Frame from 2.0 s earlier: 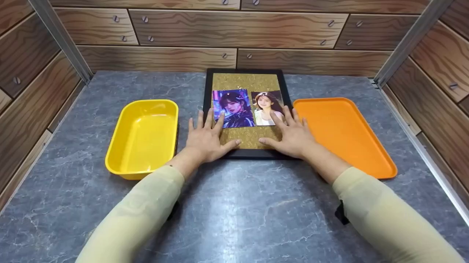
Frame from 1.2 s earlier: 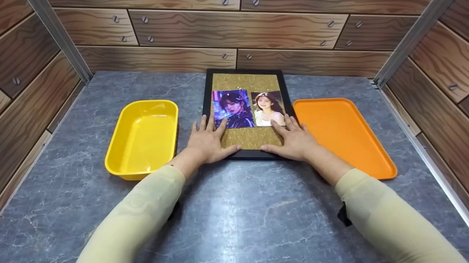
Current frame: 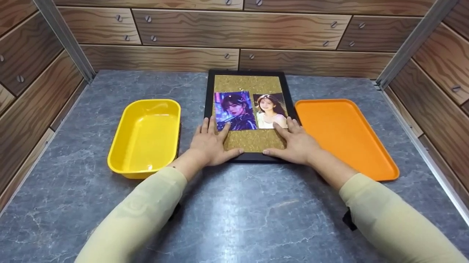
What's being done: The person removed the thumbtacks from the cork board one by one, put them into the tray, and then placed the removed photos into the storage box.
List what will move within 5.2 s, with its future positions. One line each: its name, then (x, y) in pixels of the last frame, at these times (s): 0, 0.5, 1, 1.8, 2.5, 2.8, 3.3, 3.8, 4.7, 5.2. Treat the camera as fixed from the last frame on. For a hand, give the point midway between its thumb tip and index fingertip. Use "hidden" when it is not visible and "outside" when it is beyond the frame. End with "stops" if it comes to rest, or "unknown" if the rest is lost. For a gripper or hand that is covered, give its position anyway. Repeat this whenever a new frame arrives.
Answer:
black-framed cork board: (249, 112) (249, 115) (249, 117) (249, 122) (250, 126) (249, 127) (250, 129) (250, 132) stops

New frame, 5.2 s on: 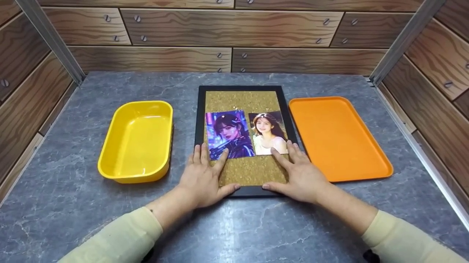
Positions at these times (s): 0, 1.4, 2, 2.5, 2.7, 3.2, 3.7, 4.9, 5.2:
left hand: (240, 169) (265, 167) stops
right hand: (274, 168) (278, 167) (278, 168) (283, 165) (286, 158) (287, 132) (287, 113) (269, 109) (269, 112)

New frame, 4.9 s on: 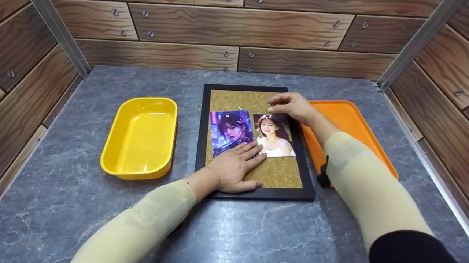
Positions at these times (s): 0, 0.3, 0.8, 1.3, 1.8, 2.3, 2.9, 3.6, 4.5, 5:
right hand: (274, 111) (274, 113) (273, 116) (271, 120) stops

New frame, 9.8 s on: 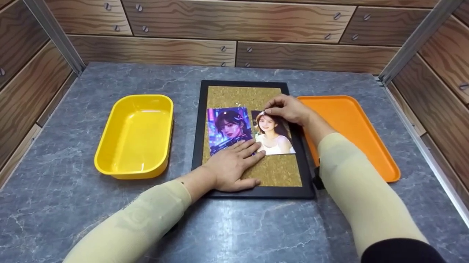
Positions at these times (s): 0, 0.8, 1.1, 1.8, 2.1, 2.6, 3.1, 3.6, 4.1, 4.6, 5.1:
small metal thumbtack: (265, 111) (267, 106) (268, 103) (273, 97) (281, 95) (294, 100) (306, 102) (313, 108) (315, 113) (311, 120) (310, 124)
right hand: (271, 114) (272, 111) (273, 108) (278, 102) (286, 101) (298, 104) (310, 108) (317, 112) (320, 117) (316, 123) (315, 127)

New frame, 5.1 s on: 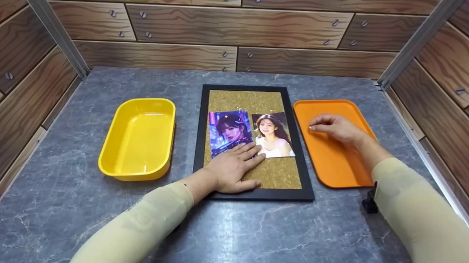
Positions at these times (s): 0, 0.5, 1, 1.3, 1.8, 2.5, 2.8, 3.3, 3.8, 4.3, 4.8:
right hand: (315, 130) (314, 131) (314, 129) (316, 126) (317, 116) (303, 109) (297, 109) (293, 112) (290, 114) (291, 110) (290, 114)

